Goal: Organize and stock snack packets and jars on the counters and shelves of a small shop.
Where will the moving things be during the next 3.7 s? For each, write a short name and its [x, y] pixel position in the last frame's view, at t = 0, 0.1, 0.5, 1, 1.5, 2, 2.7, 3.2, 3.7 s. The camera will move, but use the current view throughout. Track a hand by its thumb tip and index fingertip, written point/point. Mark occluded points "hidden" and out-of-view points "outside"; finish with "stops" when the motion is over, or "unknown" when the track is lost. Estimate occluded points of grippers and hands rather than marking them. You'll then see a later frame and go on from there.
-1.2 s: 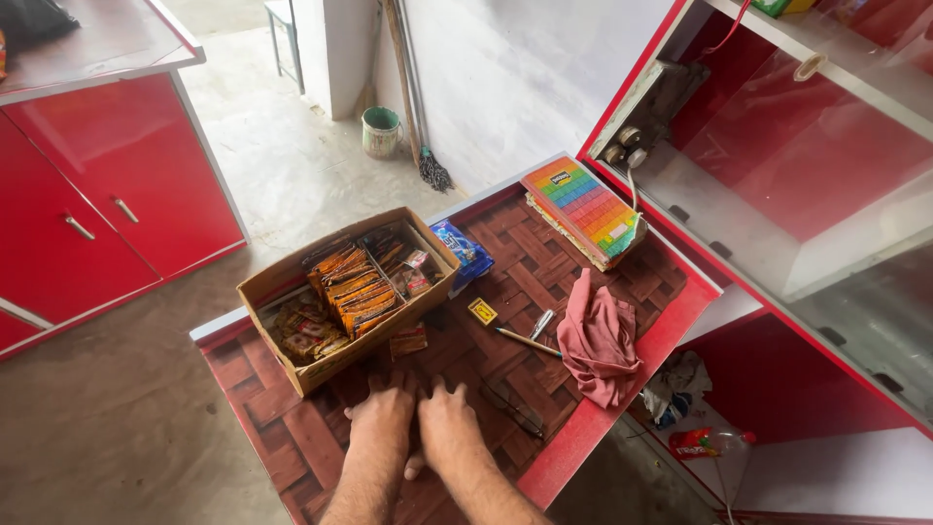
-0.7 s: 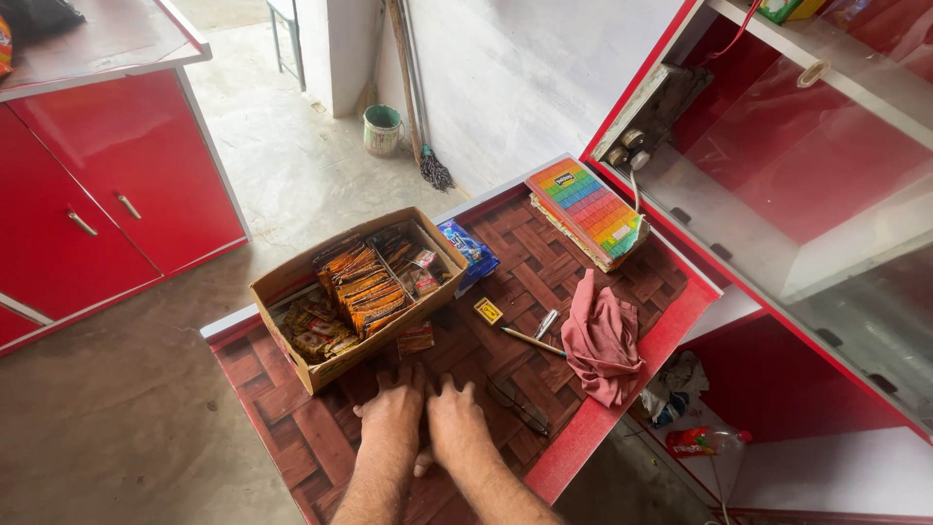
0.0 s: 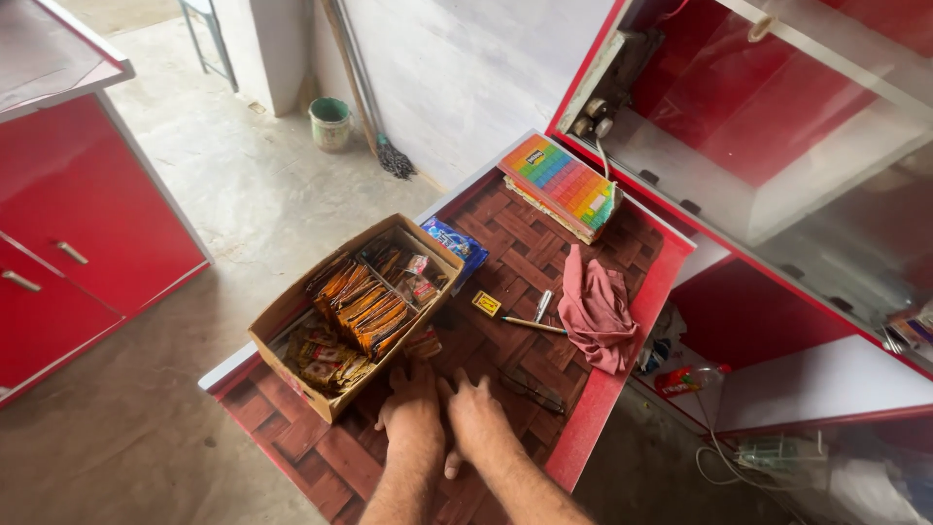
left hand: [427, 430]/[424, 363] [431, 429]/[421, 365] [430, 425]/[425, 372] [438, 450]/[433, 368] [441, 427]/[440, 370] [446, 419]/[443, 365] [494, 284]/[472, 263] [497, 262]/[462, 254] [496, 257]/[457, 255]
right hand: [459, 476]/[444, 376] [456, 472]/[441, 373] [457, 464]/[450, 376] [464, 465]/[455, 380] [467, 473]/[463, 385] [458, 441]/[461, 384] [498, 272]/[500, 258] [472, 252]/[479, 227] [467, 262]/[484, 240]

